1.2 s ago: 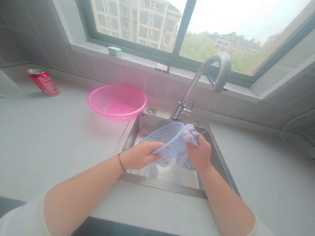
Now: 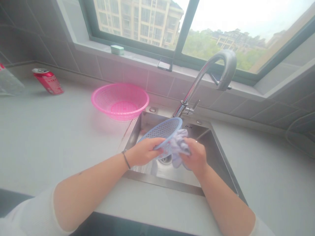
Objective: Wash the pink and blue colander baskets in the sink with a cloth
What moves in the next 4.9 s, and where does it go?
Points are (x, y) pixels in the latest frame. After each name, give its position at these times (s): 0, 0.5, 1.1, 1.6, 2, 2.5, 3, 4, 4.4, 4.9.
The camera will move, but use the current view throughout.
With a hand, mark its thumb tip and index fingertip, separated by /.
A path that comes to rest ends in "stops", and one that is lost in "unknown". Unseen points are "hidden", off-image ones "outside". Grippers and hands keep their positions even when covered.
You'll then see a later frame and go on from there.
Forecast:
blue plastic colander basket: (162, 136) (164, 141) (165, 137) (167, 142) (163, 149) (165, 138) (164, 136) (169, 137) (170, 139) (177, 135)
pale lavender cloth: (177, 147) (191, 144) (173, 150) (189, 143) (190, 144) (186, 144) (180, 147) (187, 145) (190, 143) (194, 142)
left hand: (165, 152)/(172, 147) (164, 148)/(168, 136) (166, 155)/(174, 146) (167, 151)/(172, 137) (165, 143)/(172, 139) (169, 157)/(176, 148) (168, 157)/(176, 148) (168, 160)/(177, 149) (167, 161)/(176, 150) (165, 151)/(169, 139)
right hand: (178, 146)/(177, 142) (191, 132)/(191, 132) (175, 150)/(172, 148) (187, 136)/(186, 134) (188, 136)/(187, 134) (182, 140)/(181, 138) (180, 144)/(178, 141) (185, 142)/(182, 139) (187, 140)/(183, 137) (195, 131)/(192, 134)

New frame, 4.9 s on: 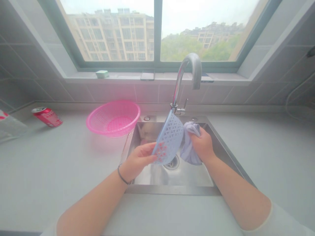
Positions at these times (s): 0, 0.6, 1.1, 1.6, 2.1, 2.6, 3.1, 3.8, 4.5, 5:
blue plastic colander basket: (168, 139) (161, 145) (161, 141) (163, 149) (163, 149) (164, 141) (162, 140) (157, 154) (160, 153) (161, 156)
pale lavender cloth: (190, 142) (170, 153) (164, 161) (178, 146) (177, 146) (163, 161) (165, 160) (186, 145) (187, 145) (180, 144)
left hand: (159, 158)/(163, 145) (167, 163)/(169, 149) (164, 164)/(169, 152) (163, 165)/(171, 154) (163, 165)/(170, 153) (165, 165)/(170, 152) (164, 163)/(169, 153) (156, 149)/(157, 135) (156, 153)/(154, 153) (159, 148)/(157, 151)
right hand: (188, 131)/(187, 133) (173, 153)/(171, 152) (171, 158)/(167, 158) (178, 147)/(174, 144) (176, 149)/(172, 146) (170, 158)/(167, 158) (171, 159)/(167, 159) (183, 135)/(182, 136) (184, 134)/(184, 136) (177, 145)/(175, 141)

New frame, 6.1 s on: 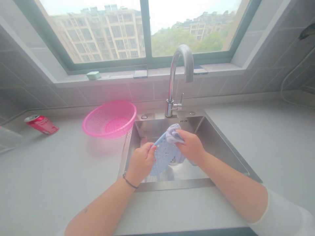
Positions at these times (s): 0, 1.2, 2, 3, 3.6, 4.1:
blue plastic colander basket: (162, 152) (162, 145) (158, 141) (157, 137) (156, 138) (154, 135)
pale lavender cloth: (175, 138) (181, 141) (182, 139) (184, 140) (179, 151) (185, 138)
left hand: (155, 146)/(157, 151) (157, 145)/(154, 140) (148, 141)/(147, 141) (148, 142)/(145, 141) (150, 142)/(147, 142) (141, 139)/(140, 138)
right hand: (173, 142)/(171, 141) (178, 135)/(177, 133) (179, 139)/(177, 138) (177, 133)/(174, 133) (173, 140)/(173, 139) (178, 135)/(176, 135)

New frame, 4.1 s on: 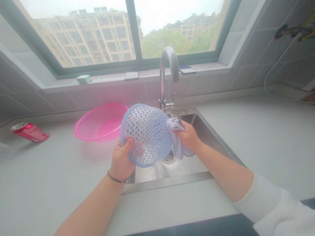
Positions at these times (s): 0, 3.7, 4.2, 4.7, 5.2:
blue plastic colander basket: (146, 135) (155, 134) (148, 136) (181, 144) (172, 136)
pale lavender cloth: (177, 136) (189, 135) (185, 133) (170, 143) (163, 152)
left hand: (133, 139)/(133, 139) (136, 149)/(133, 128) (133, 146)/(127, 129) (165, 161)/(155, 135) (157, 146)/(149, 131)
right hand: (170, 134)/(168, 134) (185, 119)/(184, 121) (182, 121)/(185, 124) (169, 130)/(169, 130) (157, 148)/(156, 146)

